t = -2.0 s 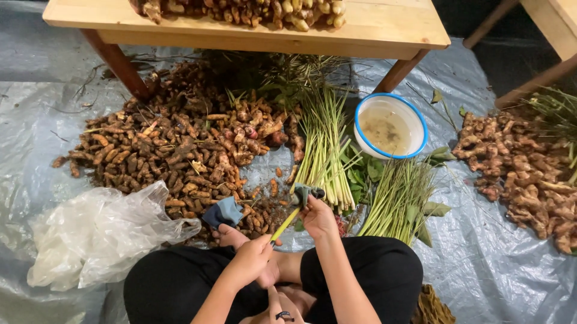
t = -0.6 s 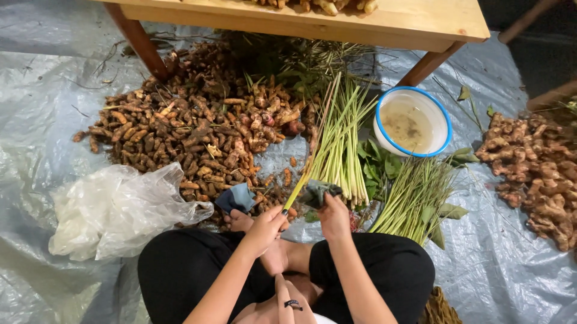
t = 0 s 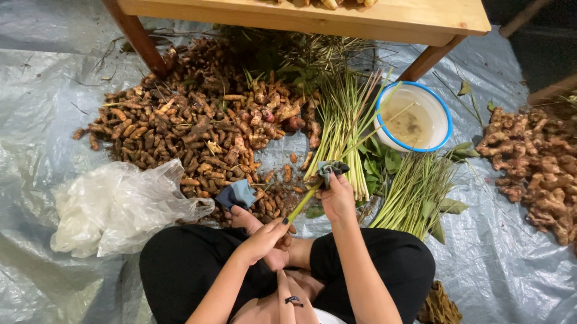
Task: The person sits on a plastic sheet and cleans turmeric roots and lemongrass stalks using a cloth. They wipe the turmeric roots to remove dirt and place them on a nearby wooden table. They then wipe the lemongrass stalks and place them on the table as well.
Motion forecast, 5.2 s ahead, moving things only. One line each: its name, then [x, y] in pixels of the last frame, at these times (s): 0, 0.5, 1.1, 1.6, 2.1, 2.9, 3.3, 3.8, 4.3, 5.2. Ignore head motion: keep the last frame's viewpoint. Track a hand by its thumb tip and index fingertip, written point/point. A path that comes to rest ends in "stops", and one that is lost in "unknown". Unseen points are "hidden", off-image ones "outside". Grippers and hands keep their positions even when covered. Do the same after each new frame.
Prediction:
small grey-green cloth: [330, 171] [303, 188] [299, 210] [307, 198] [317, 198] hidden hidden hidden [407, 42] [376, 134]
lemongrass stalk with spreading leaves: [335, 165] [326, 139] [255, 140] [214, 159] [228, 155] [421, 44] outside outside outside outside
left hand: [288, 220]/[294, 230] [293, 207]/[294, 220] [282, 174]/[291, 180] [266, 181]/[273, 183] [277, 185]/[285, 190] [273, 175]/[272, 161] [260, 178]/[257, 175] [262, 177]/[257, 173] [261, 175]/[258, 170] [259, 191]/[256, 181]
right hand: [332, 174]/[329, 173] [304, 195]/[300, 192] [301, 211]/[291, 206] [302, 202]/[302, 195] [317, 203]/[313, 186] [376, 130]/[371, 124] [405, 29]/[403, 38] [399, 3]/[409, 2] [415, 33]/[415, 24] [350, 178]/[356, 181]

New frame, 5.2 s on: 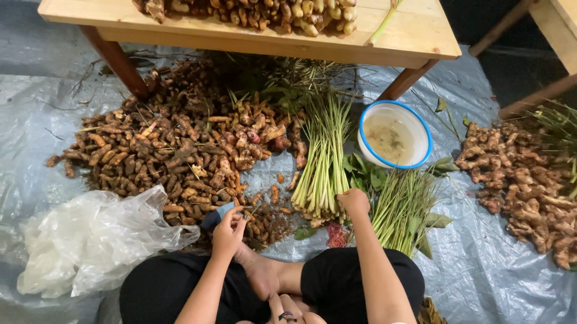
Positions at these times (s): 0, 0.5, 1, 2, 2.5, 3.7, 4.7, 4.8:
small grey-green cloth: [360, 158] [347, 204] [314, 238] [298, 209] [301, 213] [358, 188] [305, 206] [295, 214]
thick lemongrass stalk: hidden hidden [302, 190] [304, 190] [312, 202] [275, 218] [303, 201] [304, 192]
left hand: [245, 217]/[243, 208] [281, 219]/[284, 211] [296, 214]/[299, 210] [290, 241]/[298, 238] [286, 250]/[293, 251] [250, 272]/[262, 275] [279, 257]/[286, 268] [279, 247]/[289, 246]
right hand: [337, 198]/[344, 200] [334, 191]/[335, 192] [315, 240]/[311, 226] [309, 212]/[304, 210] [305, 213]/[304, 209] [366, 187]/[365, 186] [303, 206]/[298, 209] [294, 215]/[290, 221]

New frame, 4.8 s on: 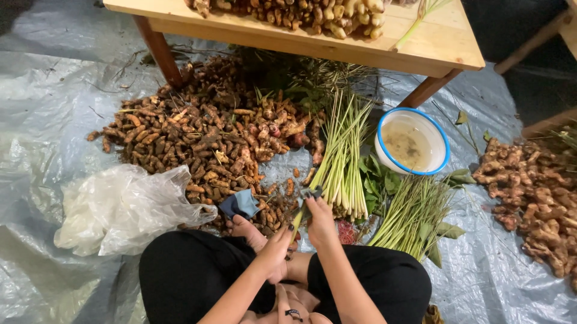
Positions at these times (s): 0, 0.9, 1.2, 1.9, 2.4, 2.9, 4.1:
small grey-green cloth: [309, 197] [296, 227] [295, 233] [301, 236] [310, 231] [305, 210] [349, 185]
thick lemongrass stalk: [319, 177] [295, 152] [274, 147] [258, 133] [275, 121] [334, 156] [342, 194]
left hand: [291, 226]/[299, 228] [299, 186]/[303, 184] [286, 177]/[289, 176] [282, 187]/[288, 177] [290, 207]/[294, 197] [299, 226]/[305, 217] [277, 256]/[285, 262]
right hand: [307, 198]/[304, 203] [302, 215]/[294, 207] [293, 226]/[288, 217] [310, 222]/[304, 215] [311, 215]/[309, 209] [321, 209]/[311, 202] [362, 179]/[358, 175]

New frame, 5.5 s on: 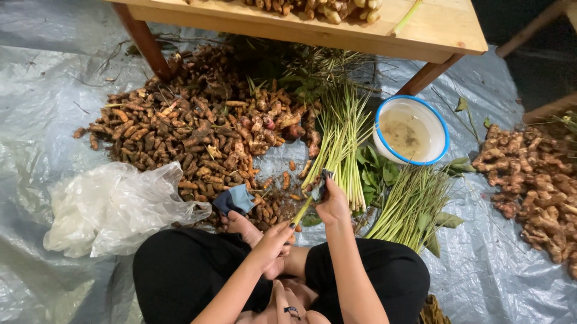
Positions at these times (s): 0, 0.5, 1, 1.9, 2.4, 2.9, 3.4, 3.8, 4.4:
small grey-green cloth: [322, 184] [300, 211] [291, 235] [298, 233] [308, 222] [313, 216] [311, 230] [313, 231] hidden
thick lemongrass stalk: [322, 182] [316, 172] [260, 155] [244, 141] [216, 155] [216, 169] [246, 144] [282, 133] [428, 42]
left hand: [293, 226]/[299, 232] [299, 230]/[295, 222] [278, 187]/[283, 191] [272, 178]/[275, 172] [284, 197]/[283, 195] [287, 200]/[285, 199] [289, 200]/[289, 196] [301, 198]/[305, 196] [257, 191]/[262, 183]
right hand: [327, 178]/[320, 175] [309, 202]/[304, 201] [289, 220]/[282, 216] [301, 225]/[298, 211] [311, 214]/[310, 208] [315, 212]/[317, 212] [307, 218]/[307, 218] [298, 234]/[299, 220] [385, 111]/[387, 107]

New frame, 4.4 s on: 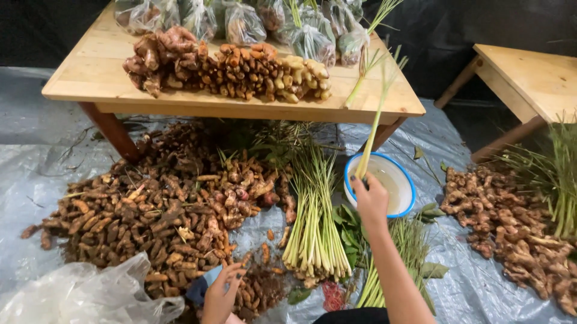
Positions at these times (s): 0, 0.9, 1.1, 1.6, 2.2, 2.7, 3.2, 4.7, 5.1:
small grey-green cloth: hidden hidden hidden [353, 119] hidden hidden hidden [295, 285] [324, 257]
thick lemongrass stalk: [377, 115] [356, 75] [349, 75] [353, 94] stops
thin lemongrass stalk: hidden hidden hidden hidden hidden hidden [300, 229] [305, 261] [314, 278]
left hand: [237, 275]/[242, 263] [230, 268]/[227, 265] [230, 263]/[228, 260] [229, 259]/[229, 256] [239, 277]/[239, 266] [245, 291]/[247, 280] [286, 282]/[290, 280] outside outside
right hand: [352, 180]/[353, 175] [344, 99]/[347, 112] [340, 103]/[346, 109] [359, 105]/[361, 107] [318, 240]/[323, 246] [319, 249]/[322, 253] [300, 277]/[304, 277] [295, 285]/[293, 277] [326, 256]/[321, 253]

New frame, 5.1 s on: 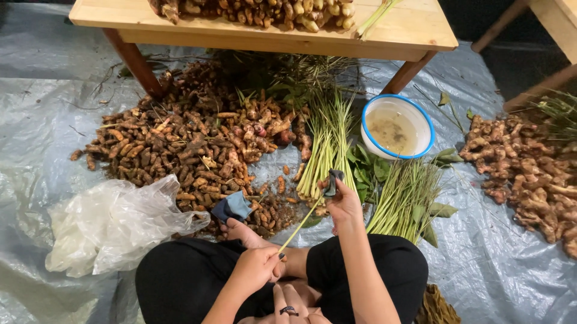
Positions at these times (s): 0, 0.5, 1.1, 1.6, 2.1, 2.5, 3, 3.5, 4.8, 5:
small grey-green cloth: [334, 182] [388, 165] [314, 189] [305, 206] [285, 232] [292, 246] [295, 237] [310, 236] [328, 203] [324, 210]
thin lemongrass stalk: [323, 196] [310, 209] [316, 181] [309, 187] [245, 175] [213, 179] [220, 173] [188, 193] [188, 210] [178, 208]
left hand: [278, 255]/[270, 270] [258, 266]/[267, 276] [289, 234]/[298, 242] [291, 237]/[294, 236] [268, 195]/[276, 196] [226, 181]/[235, 185] [285, 218]/[288, 216] [254, 204]/[261, 203] [263, 208]/[270, 207] [256, 205]/[262, 203]
right hand: [336, 180]/[331, 179] [397, 164]/[392, 162] [325, 191]/[319, 186] [305, 202]/[300, 200] [287, 233]/[285, 231] [295, 247]/[298, 247] [300, 239]/[303, 240] [312, 236]/[304, 235] [324, 202]/[320, 202] [317, 211]/[314, 203]

